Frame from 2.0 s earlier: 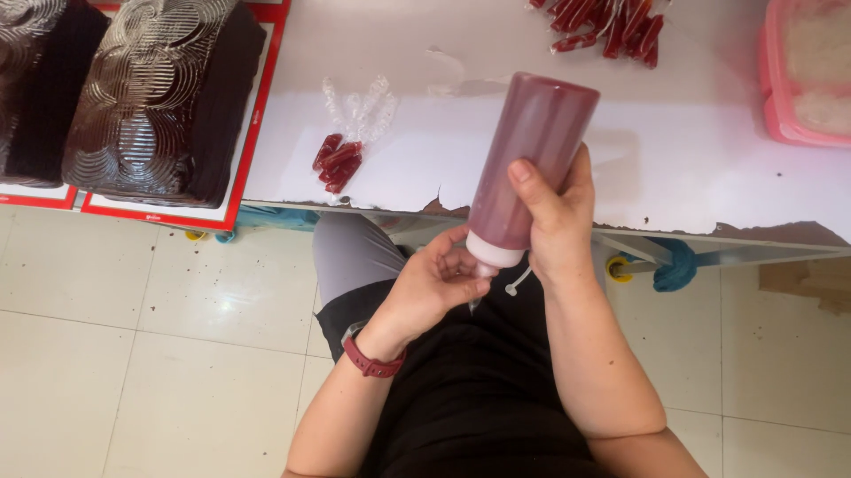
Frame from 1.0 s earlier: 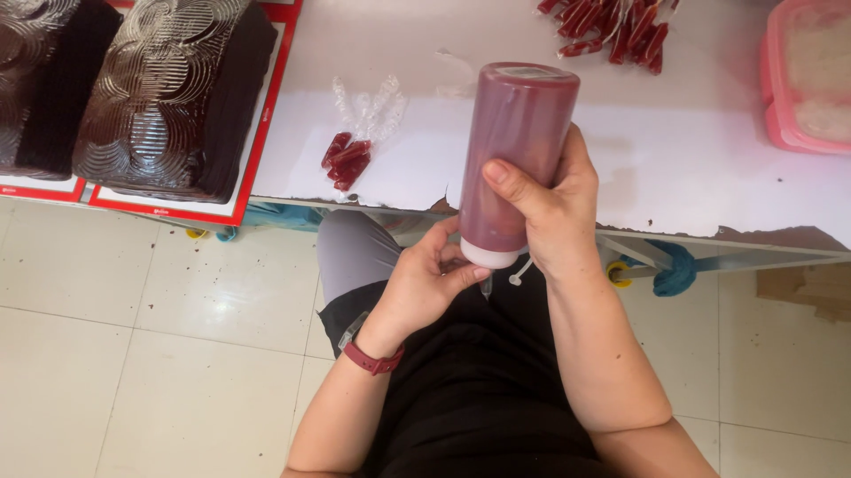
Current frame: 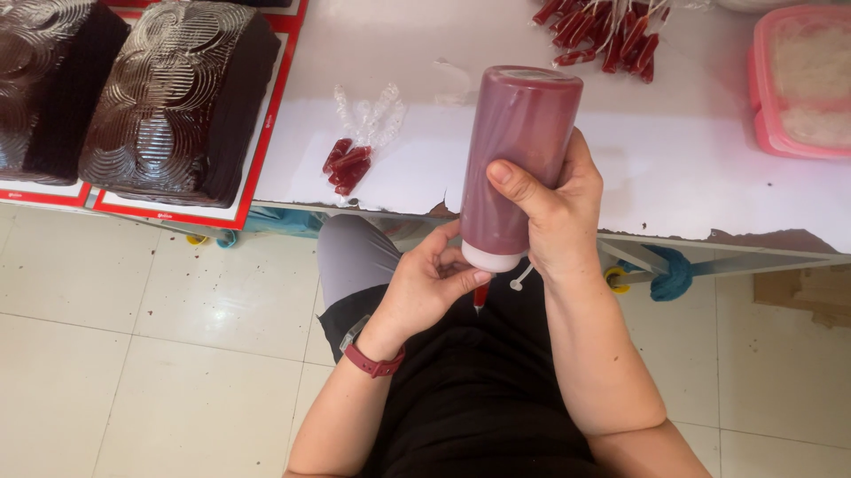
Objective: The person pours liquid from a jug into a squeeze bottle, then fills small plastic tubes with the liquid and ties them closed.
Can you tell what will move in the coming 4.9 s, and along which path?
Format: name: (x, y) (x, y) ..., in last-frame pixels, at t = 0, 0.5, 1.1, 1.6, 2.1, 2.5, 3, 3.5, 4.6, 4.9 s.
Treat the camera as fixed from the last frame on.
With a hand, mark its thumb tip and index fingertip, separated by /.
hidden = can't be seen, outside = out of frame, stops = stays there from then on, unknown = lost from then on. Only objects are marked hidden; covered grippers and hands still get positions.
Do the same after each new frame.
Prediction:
squeeze bottle of red liquid: (519, 163) (523, 156) (553, 138) (666, 125) (755, 97) stops
small clear plastic tube: (480, 289) (482, 289) (481, 287) (444, 252) (449, 236) (473, 243) (501, 238) (413, 205) (414, 208) (419, 191)
left hand: (488, 274)/(473, 217) (486, 270)/(475, 213) (481, 269)/(476, 213) (436, 243)/(432, 196) (442, 233)/(435, 207) (469, 257)/(497, 264) (487, 279)/(509, 286) (405, 244)/(427, 250) (431, 247)/(440, 240) (437, 243)/(439, 236)
right hand: (495, 163)/(523, 126) (500, 155)/(527, 120) (571, 124)/(568, 101) (683, 135)/(622, 117) (464, 242)/(453, 211) (472, 180)/(467, 185) (525, 121)/(513, 135) (485, 233)/(450, 278) (451, 266)/(454, 244) (561, 138)/(606, 97)

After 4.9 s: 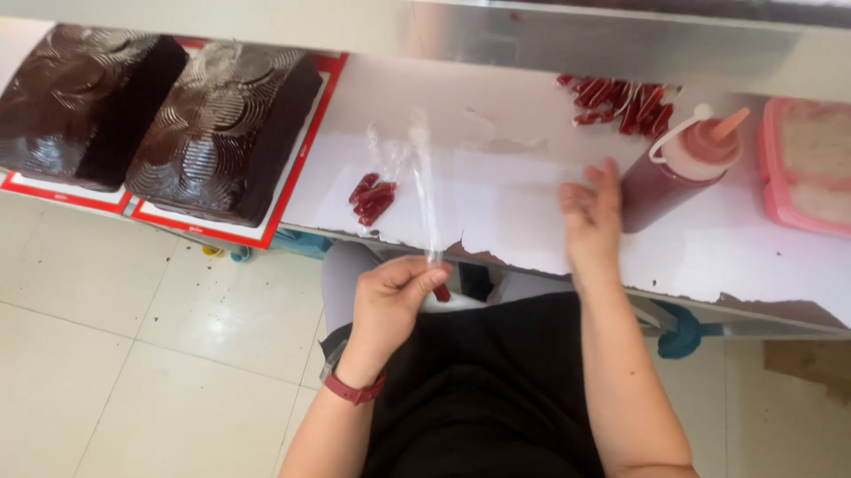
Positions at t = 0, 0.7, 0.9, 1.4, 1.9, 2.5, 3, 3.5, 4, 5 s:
small clear plastic tube: (431, 226) (476, 302) (487, 337) (478, 286) (466, 229) (471, 257) (469, 254) (473, 273) (469, 308) (490, 264)
left hand: (443, 275)/(445, 268) (454, 286)/(457, 274) (473, 333)/(481, 329) (431, 297)/(439, 298) (426, 258)/(450, 254) (439, 272)/(444, 273) (438, 273)/(439, 270) (437, 267)/(448, 273) (426, 297)/(424, 305) (457, 280)/(452, 275)
right hand: (564, 193)/(607, 161) (486, 324)/(467, 319) (465, 317)/(460, 317) (541, 274)/(555, 269) (425, 286)/(443, 263) (452, 262)/(452, 262) (455, 269)/(457, 263) (471, 281)/(466, 286) (489, 335)/(482, 338) (531, 242)/(523, 239)

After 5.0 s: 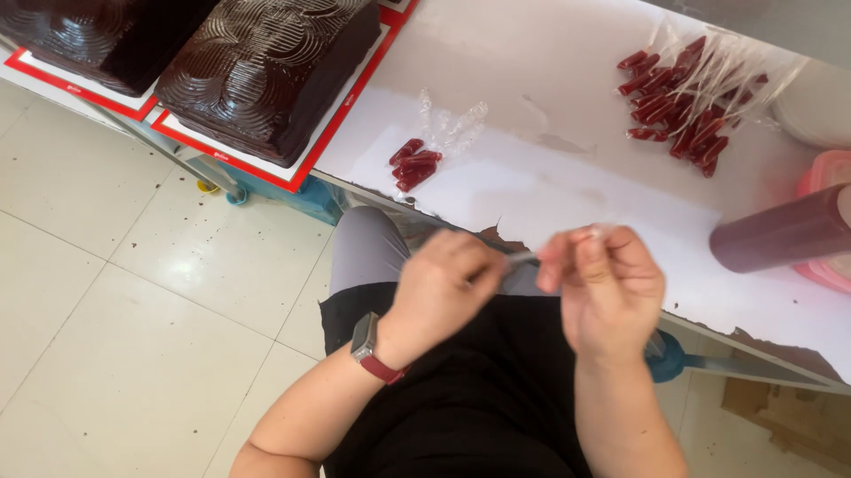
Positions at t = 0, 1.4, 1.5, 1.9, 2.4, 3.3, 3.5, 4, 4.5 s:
small clear plastic tube: (521, 258) (493, 260) (505, 264) (491, 277) (525, 267) (668, 175) (699, 155) stops
small clear plastic tube: (539, 114) (539, 114) (539, 114) (539, 114) (539, 114) (539, 114) (544, 117) (493, 250) (489, 279)
left hand: (497, 265)/(497, 258) (487, 254)/(491, 231) (493, 253)/(488, 233) (493, 256)/(500, 260) (512, 276)/(513, 273) (522, 269)/(533, 254) (516, 258)/(526, 247) (464, 212)/(480, 207) (452, 208)/(482, 218)
right hand: (597, 243)/(588, 238) (502, 278)/(501, 262) (511, 259)/(512, 251) (506, 261)/(503, 265) (545, 254)/(541, 255) (644, 130)/(662, 103) (553, 141)/(563, 134) (501, 268)/(502, 264) (511, 320)/(510, 313)

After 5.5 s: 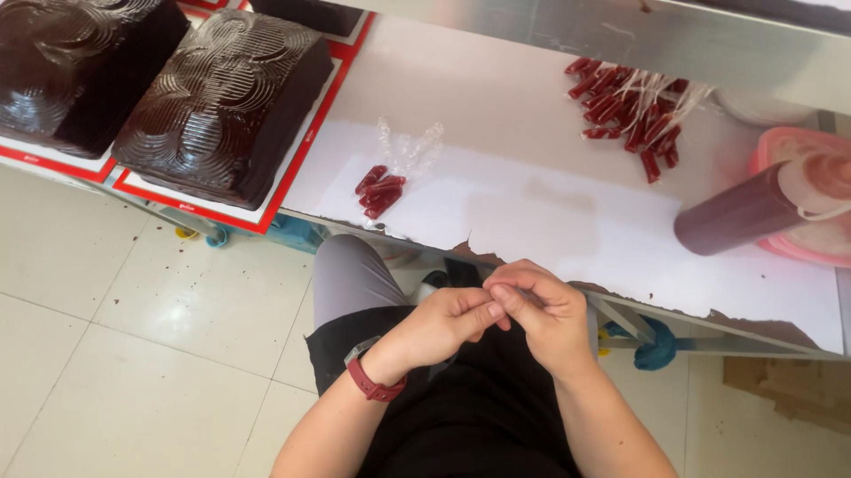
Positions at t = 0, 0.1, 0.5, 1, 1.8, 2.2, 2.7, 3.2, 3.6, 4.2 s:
small clear plastic tube: (459, 345) (459, 347) (514, 299) (505, 294) (514, 300) (517, 302) (517, 290) (533, 288) (562, 291) (550, 282)
left hand: (500, 307)/(501, 330) (502, 309)/(514, 313) (497, 301)/(505, 313) (497, 309)/(490, 308) (510, 311)/(505, 311) (510, 310)/(509, 317) (495, 293)/(505, 295) (500, 296)/(506, 301) (491, 294)/(492, 325) (538, 296)/(544, 286)
right hand: (500, 293)/(494, 280) (506, 289)/(496, 287) (537, 283)/(509, 288) (511, 299)/(512, 305) (523, 305)/(515, 307) (522, 305)/(515, 314) (537, 294)/(524, 284) (571, 278)/(560, 279) (658, 262)/(641, 270) (547, 264)/(559, 254)

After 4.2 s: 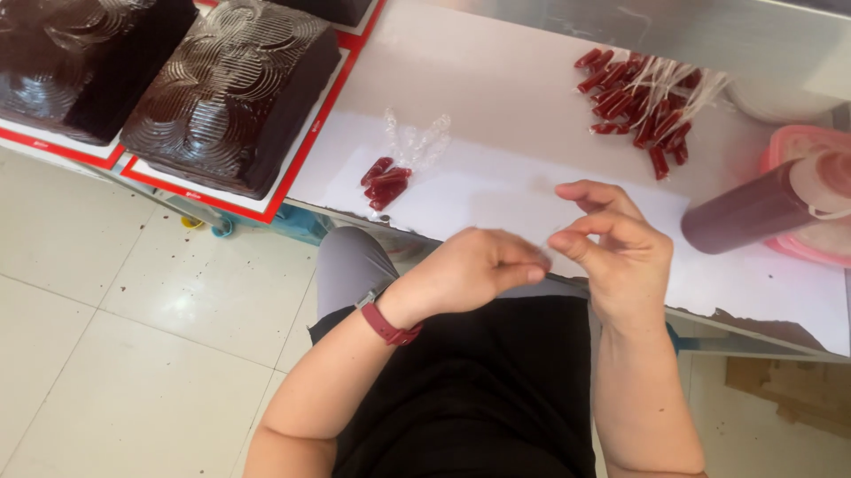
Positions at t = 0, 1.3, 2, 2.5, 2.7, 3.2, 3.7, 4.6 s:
squeeze bottle of red liquid: (765, 203) (765, 203) (710, 201) (661, 188) (594, 209) (605, 221) (591, 179) (579, 180)
small clear plastic tube: (548, 256) (476, 312) (498, 281) (476, 280) (481, 271) (509, 275) (471, 321) (473, 310)
left hand: (540, 275)/(547, 265) (503, 253)/(506, 249) (502, 282)/(502, 264) (501, 286)/(496, 266) (518, 268)/(509, 243) (537, 274)/(525, 204) (513, 285)/(513, 220) (507, 285)/(500, 226)
right hand: (549, 242)/(560, 232) (815, 266)/(736, 172) (767, 216)/(687, 178) (683, 231)/(631, 179) (645, 223)/(627, 171) (649, 204)/(624, 174) (614, 195)/(595, 169) (588, 180)/(596, 153)

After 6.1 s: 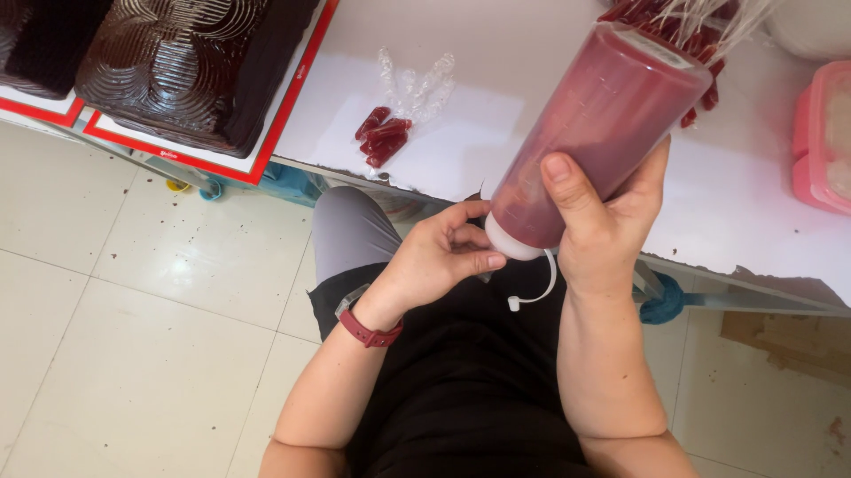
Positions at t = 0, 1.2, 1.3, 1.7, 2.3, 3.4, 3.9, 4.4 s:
squeeze bottle of red liquid: (594, 139) (610, 143) (613, 143) (625, 141) (717, 139) (805, 149) stops
small clear plastic tube: (485, 272) (493, 280) (493, 282) (494, 285) (509, 254) (524, 233) (485, 205) (428, 184)
left hand: (500, 258)/(499, 207) (504, 263)/(511, 204) (504, 263)/(513, 206) (507, 263)/(515, 204) (500, 262)/(509, 200) (515, 269)/(531, 269) (465, 240)/(481, 250) (440, 224)/(449, 222)
right hand: (557, 161)/(604, 120) (581, 152)/(620, 105) (582, 152)/(620, 106) (597, 145)/(626, 100) (773, 130)/(715, 103) (542, 161)/(527, 169) (562, 139)/(532, 144) (470, 231)/(452, 227)

